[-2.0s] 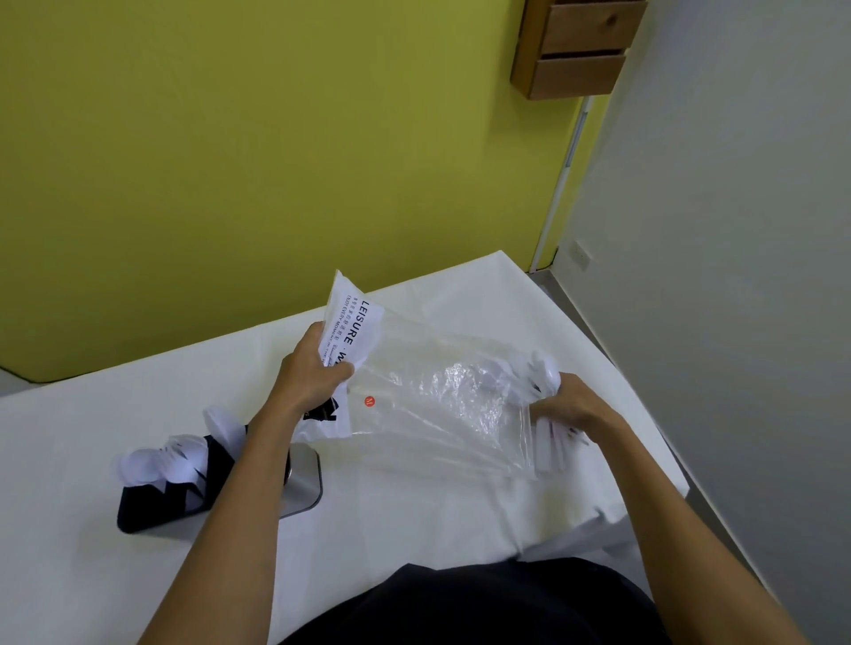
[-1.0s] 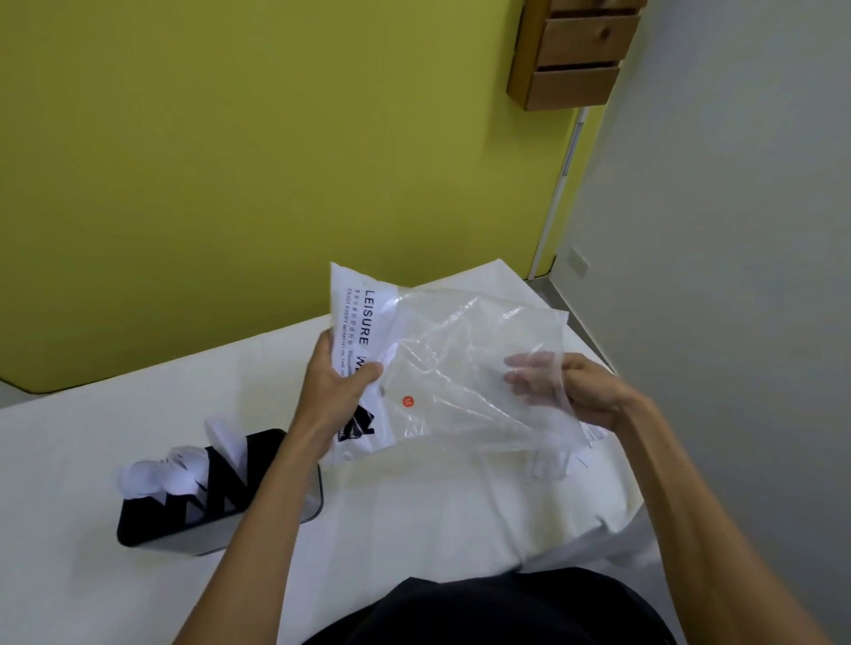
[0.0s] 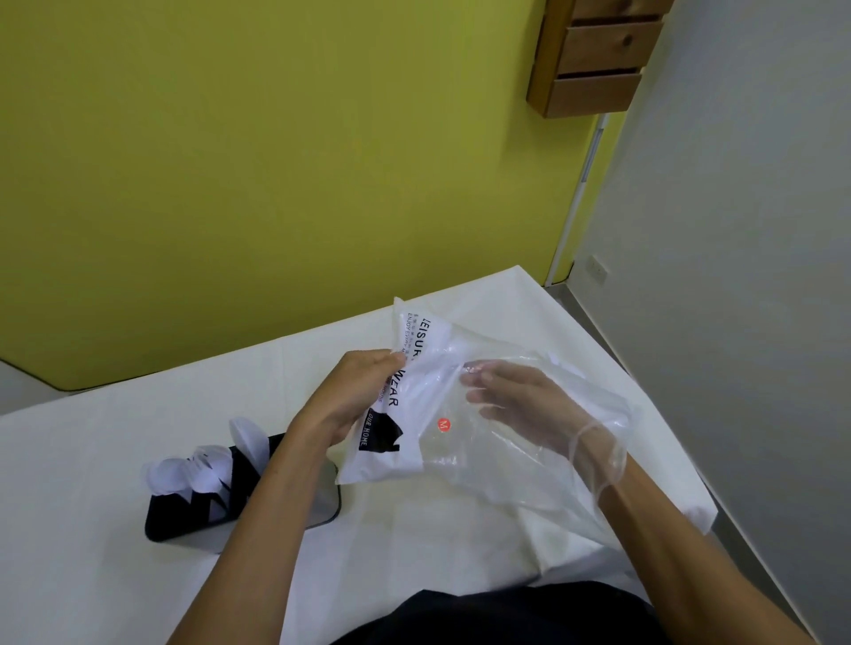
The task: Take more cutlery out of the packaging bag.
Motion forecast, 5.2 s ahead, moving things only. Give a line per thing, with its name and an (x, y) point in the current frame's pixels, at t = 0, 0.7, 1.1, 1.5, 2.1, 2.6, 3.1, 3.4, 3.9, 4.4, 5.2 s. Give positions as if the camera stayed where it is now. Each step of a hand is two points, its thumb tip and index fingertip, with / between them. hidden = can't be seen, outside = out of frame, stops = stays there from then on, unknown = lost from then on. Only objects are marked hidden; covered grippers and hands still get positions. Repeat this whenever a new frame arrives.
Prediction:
clear plastic packaging bag: (489, 419) (490, 422) (497, 427) (520, 430) (519, 427) (415, 375) (373, 358) (374, 346) (321, 344) (105, 411) (35, 580)
bunch of white plastic cutlery: (419, 399) (423, 391) (429, 393) (448, 395) (478, 398) (533, 399) (541, 411) (498, 425) (475, 424) stops
left hand: (402, 355)/(421, 368) (394, 343)/(394, 356) (394, 336)/(381, 355) (435, 359)/(409, 380) (409, 355)/(399, 390) (307, 325)/(306, 351) (267, 310)/(274, 335) (296, 290)/(302, 323) (177, 305)/(214, 302) outside (53, 514)/(26, 498)
right hand: (481, 379)/(467, 379) (436, 381)/(430, 394) (436, 365)/(403, 410) unknown

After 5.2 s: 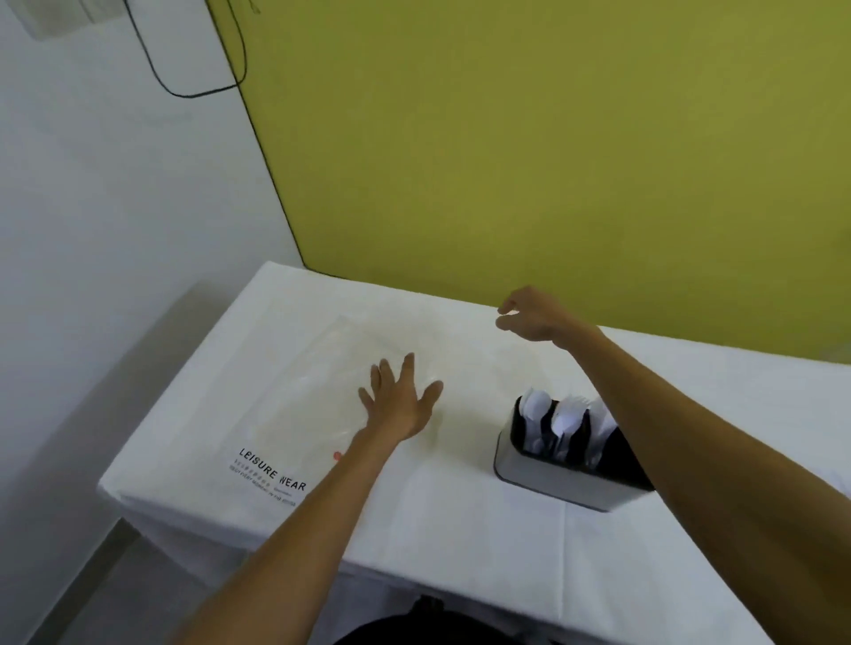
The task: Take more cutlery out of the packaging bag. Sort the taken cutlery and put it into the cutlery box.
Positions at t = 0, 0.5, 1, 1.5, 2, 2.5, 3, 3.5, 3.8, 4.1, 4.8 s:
bundle of white plastic forks: hidden hidden hidden hidden hidden (730, 508) (716, 508) (691, 502) (699, 507) (716, 504) (722, 508)
left hand: (435, 380)/(407, 354) (767, 390)/(759, 364) (775, 521)/(780, 516) (736, 499)/(728, 486) (738, 493)/(704, 473) (707, 470)/(707, 472) (770, 477)/(740, 476) (695, 469)/(706, 471) (712, 473)/(722, 476) (760, 454)/(738, 472) (769, 451)/(739, 460)
right hand: (500, 319)/(502, 311) (767, 404)/(765, 394) (811, 553)/(824, 547) (775, 555)/(791, 544) (777, 550)/(795, 572) (800, 540)/(812, 543) (785, 525)/(788, 538) (783, 507)/(792, 526) (792, 520)/(798, 527) (779, 511)/(764, 520) (807, 530)/(810, 545)

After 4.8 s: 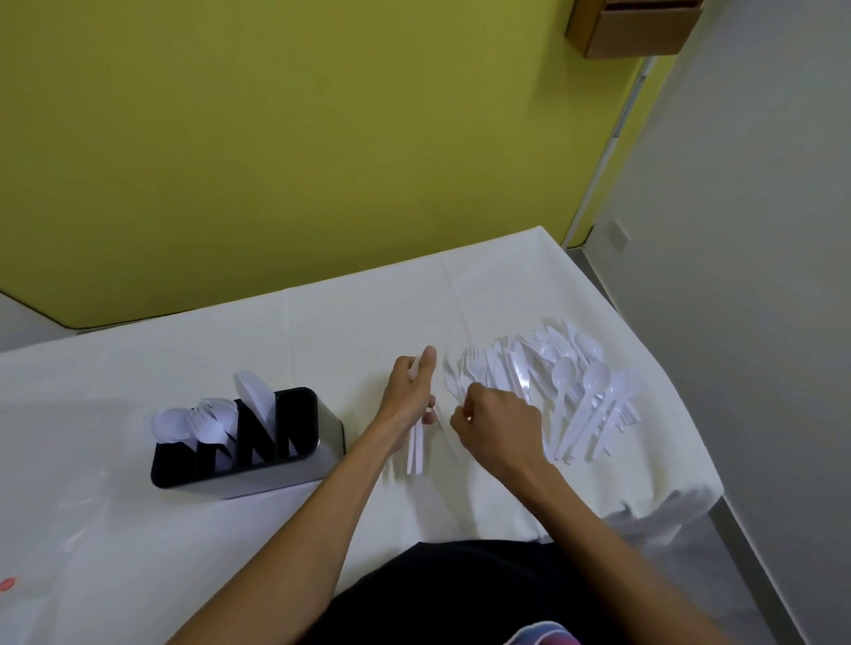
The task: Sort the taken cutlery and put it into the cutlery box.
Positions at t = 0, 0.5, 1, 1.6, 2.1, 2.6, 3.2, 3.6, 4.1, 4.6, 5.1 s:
bundle of white plastic forks: (416, 419) (429, 412) (423, 417) (426, 419) (414, 422) (442, 377) (225, 375) (157, 428) (212, 429) (216, 429) (219, 429)
left hand: (429, 350)/(427, 365) (416, 364)/(423, 370) (447, 361)/(445, 378) (444, 356)/(443, 375) (419, 374)/(416, 382) (434, 320)/(438, 329) (191, 303)/(204, 348) (94, 369)/(129, 418) (217, 413)/(198, 392) (232, 394)/(189, 368) (403, 389)/(416, 373)
right hand: (468, 406)/(476, 416) (501, 414)/(492, 419) (461, 424)/(462, 437) (453, 415)/(464, 422) (490, 409)/(489, 417) (496, 384)/(498, 403) (330, 376)/(308, 369) (263, 424)/(284, 401) (266, 424)/(274, 421) (264, 420)/(269, 417) (460, 417)/(454, 389)

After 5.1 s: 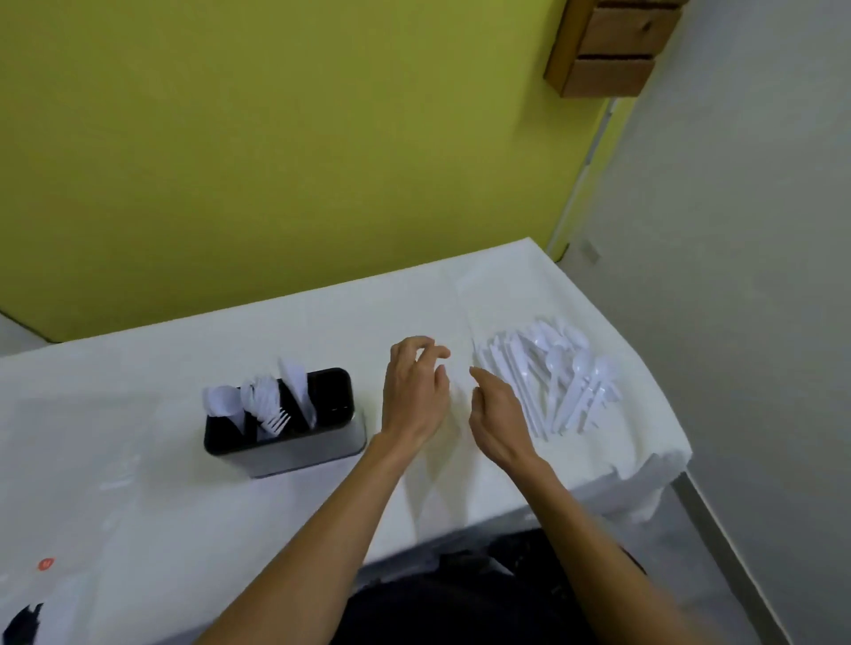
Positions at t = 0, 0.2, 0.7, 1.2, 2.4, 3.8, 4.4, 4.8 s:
bundle of white plastic forks: hidden hidden hidden hidden hidden (475, 394) (492, 379) (484, 380)
left hand: (434, 368)/(443, 354) (480, 387)/(499, 381) (471, 404)/(489, 379) (487, 398)/(491, 379) (488, 396)/(479, 367) (470, 353)/(482, 355) (513, 323)/(498, 335) (474, 350)/(488, 343)
right hand: (481, 393)/(473, 372) (538, 402)/(539, 384) (524, 396)/(533, 391) (519, 384)/(521, 373) (510, 377)/(531, 371) (568, 376)/(572, 362) (526, 376)/(528, 379) (513, 385)/(517, 398)

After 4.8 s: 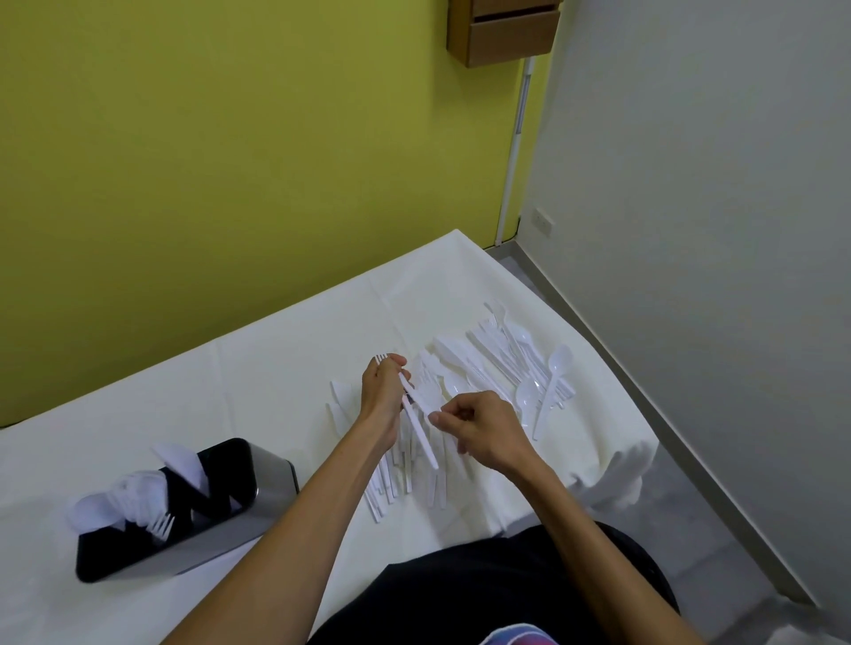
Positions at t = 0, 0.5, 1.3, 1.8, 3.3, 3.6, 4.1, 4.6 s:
bundle of white plastic forks: (408, 410) (411, 400) (431, 405) (417, 411) (418, 392) (429, 387) (429, 405) (423, 406)
left hand: (391, 377)/(405, 367) (396, 370)/(405, 358) (424, 349)/(429, 358) (417, 370)/(414, 365) (400, 344)/(395, 343) (421, 332)/(426, 351) (412, 342)/(417, 360) (400, 356)/(402, 363)
right hand: (434, 413)/(442, 426) (481, 343)/(495, 366) (509, 373)/(502, 377) (512, 371)/(509, 363) (464, 367)/(463, 384) (439, 386)/(448, 410) (519, 377)/(520, 370) (466, 432)/(487, 374)

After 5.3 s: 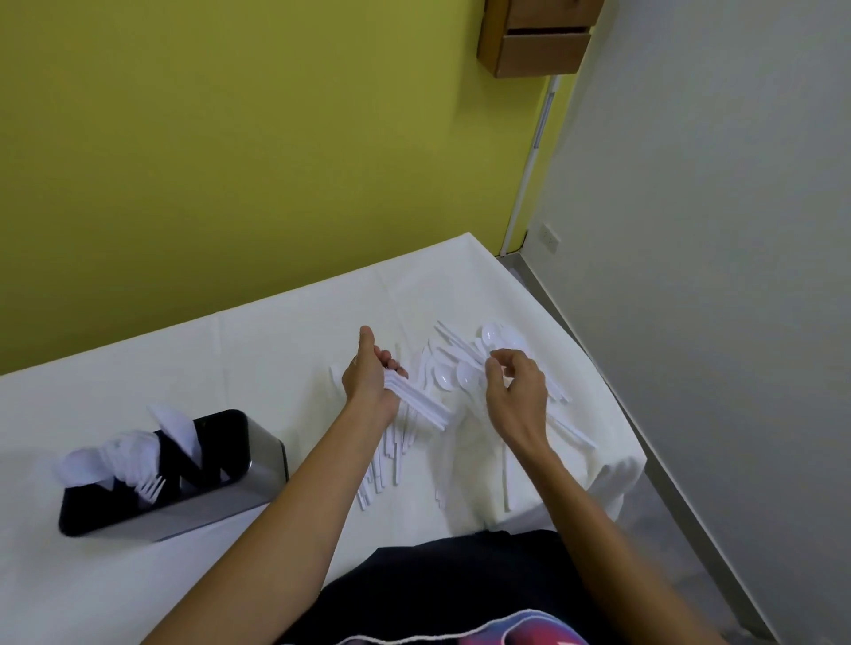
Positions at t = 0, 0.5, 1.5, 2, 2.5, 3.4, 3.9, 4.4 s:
bundle of white plastic forks: (403, 391) (337, 377) (57, 496) (127, 469) (131, 468) (161, 436) (152, 435) (127, 464)
left hand: (372, 327)/(378, 356) (301, 308)/(314, 343) (5, 443)/(46, 484) (144, 489)/(110, 453) (164, 448)/(99, 427) (186, 436)/(136, 418) (172, 433)/(120, 408) (235, 413)/(231, 376)
right hand: (496, 362)/(492, 356) (377, 378)/(370, 365) (246, 447)/(244, 402) (247, 447)/(243, 403) (238, 449)/(236, 406) (227, 452)/(238, 405) (233, 452)/(238, 408) (245, 441)/(242, 435)

